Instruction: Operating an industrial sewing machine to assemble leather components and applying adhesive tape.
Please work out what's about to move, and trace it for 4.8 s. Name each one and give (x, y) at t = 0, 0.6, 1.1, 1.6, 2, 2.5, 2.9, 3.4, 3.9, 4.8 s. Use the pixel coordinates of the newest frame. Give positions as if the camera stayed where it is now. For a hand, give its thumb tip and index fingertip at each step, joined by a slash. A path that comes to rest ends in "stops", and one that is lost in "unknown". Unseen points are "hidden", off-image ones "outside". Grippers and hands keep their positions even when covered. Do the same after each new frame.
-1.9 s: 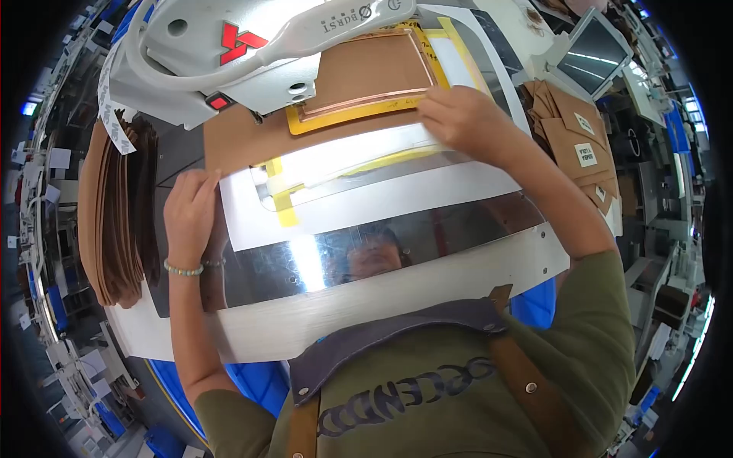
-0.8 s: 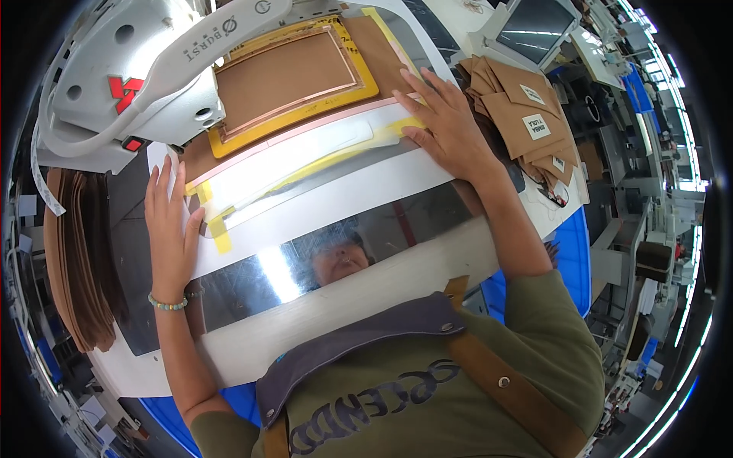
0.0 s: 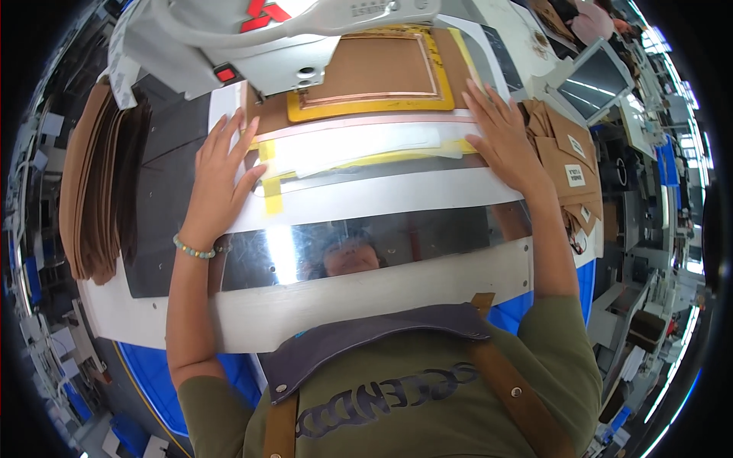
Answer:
left hand: (258, 166)/(256, 121) (252, 167)/(250, 127) (246, 168)/(247, 130) (245, 169)/(249, 132) (252, 168)/(254, 131) (243, 158)/(238, 123) (234, 154)/(233, 131) (250, 161)/(246, 133) (251, 165)/(249, 140) (189, 156)/(186, 142)
right hand: (468, 137)/(467, 98) (478, 143)/(473, 110) (468, 140)/(470, 110) (472, 136)/(472, 117) (476, 136)/(477, 116) (477, 350)/(468, 340) (424, 303)/(417, 290) (406, 295)/(399, 281) (385, 294)/(379, 279) (439, 284)/(425, 269)

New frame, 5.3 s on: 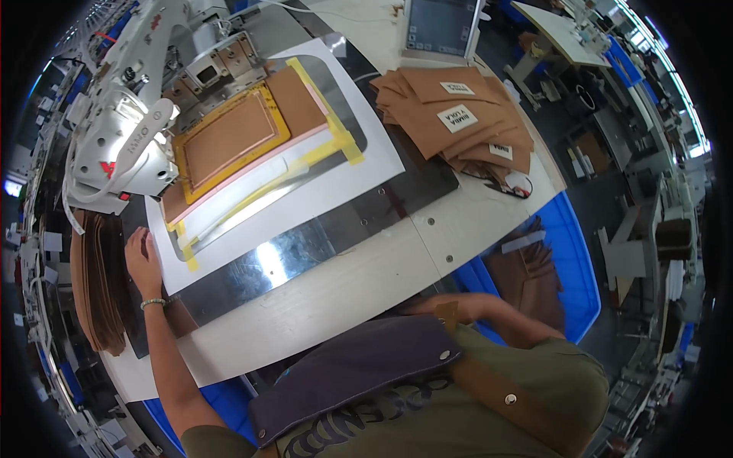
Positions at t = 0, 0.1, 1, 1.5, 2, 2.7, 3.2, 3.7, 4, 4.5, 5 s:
brown pocket piece with white label: (446, 119) (446, 119) (309, 169) (313, 172) (234, 140) stops
cream ear-hook earbud: hidden hidden hidden hidden hidden hidden hidden (529, 237) (266, 209) (264, 216) (265, 219)
left hand: (146, 237)/(142, 230) (147, 235)/(142, 228) (159, 233)/(159, 215) (164, 226)/(166, 209) (176, 190)/(175, 179) (185, 195)/(183, 185) (166, 250)/(162, 235) (218, 241)/(222, 215) (249, 212)/(273, 194) (254, 216)/(258, 196) (254, 215)/(263, 201)
right hand: (428, 328)/(402, 316) (439, 328)/(416, 318) (306, 185)/(300, 166) (323, 160)/(329, 152) (235, 127)/(224, 134) unknown

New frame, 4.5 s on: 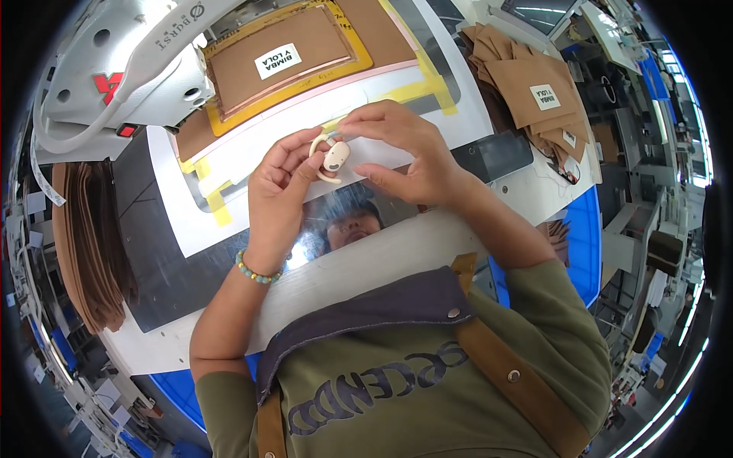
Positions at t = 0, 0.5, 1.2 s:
left hand: (318, 157)/(320, 131) (318, 155)/(327, 138) (313, 144)/(311, 145)
right hand: (364, 169)/(343, 127) (353, 167)/(337, 145) (345, 159)/(342, 145)

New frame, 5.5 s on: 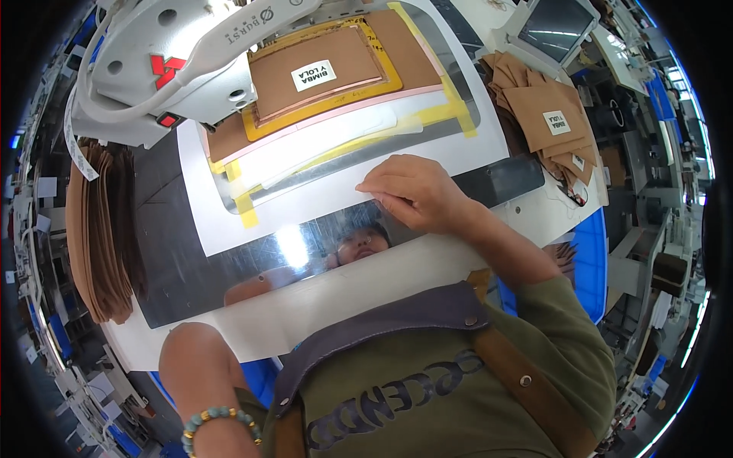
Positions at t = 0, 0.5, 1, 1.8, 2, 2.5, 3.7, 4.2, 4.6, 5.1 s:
right hand: (380, 195)/(364, 189) (640, 124)/(660, 94) unknown

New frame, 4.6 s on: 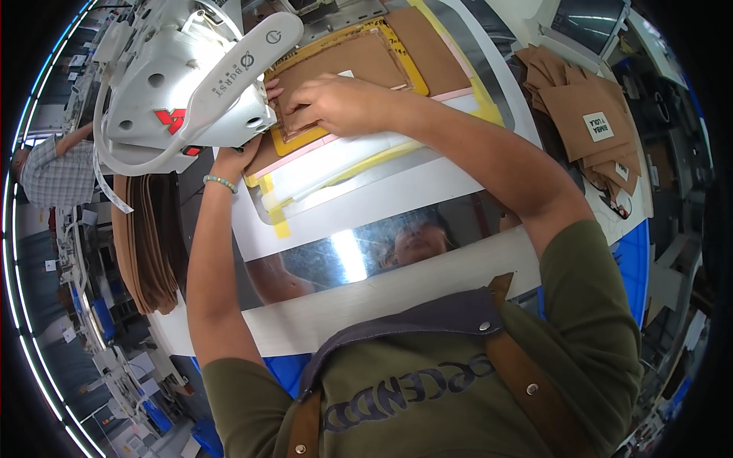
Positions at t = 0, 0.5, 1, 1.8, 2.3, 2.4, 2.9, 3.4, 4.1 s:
brown pocket piece with white label: (341, 78) (339, 78) (338, 76) (344, 70) (344, 95) (347, 101) (356, 129) (363, 130) (361, 132)
left hand: (268, 109)/(271, 82) (265, 111)/(272, 92) (258, 104)/(266, 80) (272, 117)/(272, 99) (256, 120)/(253, 110) (247, 130)/(245, 116) (251, 175)/(261, 163) (332, 176)/(334, 140) (343, 175)/(336, 137)
right hand: (314, 121)/(293, 133) (313, 121)/(294, 129) (312, 123)/(293, 131) (318, 115)/(301, 119) (315, 105)/(297, 107) (318, 109)/(297, 113) (327, 136)/(299, 136) (428, 111)/(405, 90) (425, 109)/(403, 92)

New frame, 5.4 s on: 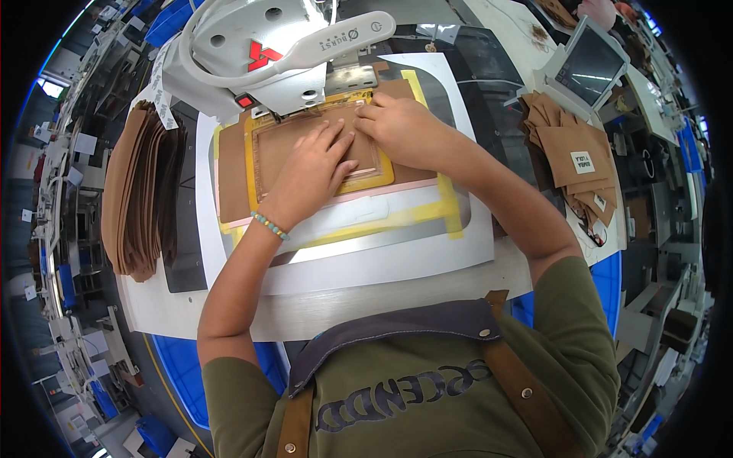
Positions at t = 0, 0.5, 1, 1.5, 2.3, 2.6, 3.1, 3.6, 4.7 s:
brown pocket piece with white label: (318, 148) (293, 155) (282, 155) (283, 157) (282, 138) (280, 123) (279, 113) stops
left hand: (350, 163)/(348, 135) (324, 156)/(326, 131) (293, 188)/(304, 160) (311, 203)/(322, 170) (309, 178)/(321, 147) (309, 160)/(317, 131) (261, 135)/(264, 116) (211, 150)/(203, 131) (296, 121)/(289, 122)
right hand: (377, 136)/(362, 124) (362, 150)/(345, 141) (358, 171)/(340, 164) (349, 182)/(331, 175) (358, 142)/(350, 134) (363, 130)/(356, 125) (363, 133)/(353, 127) (405, 125)/(394, 115) (364, 156)/(362, 137)

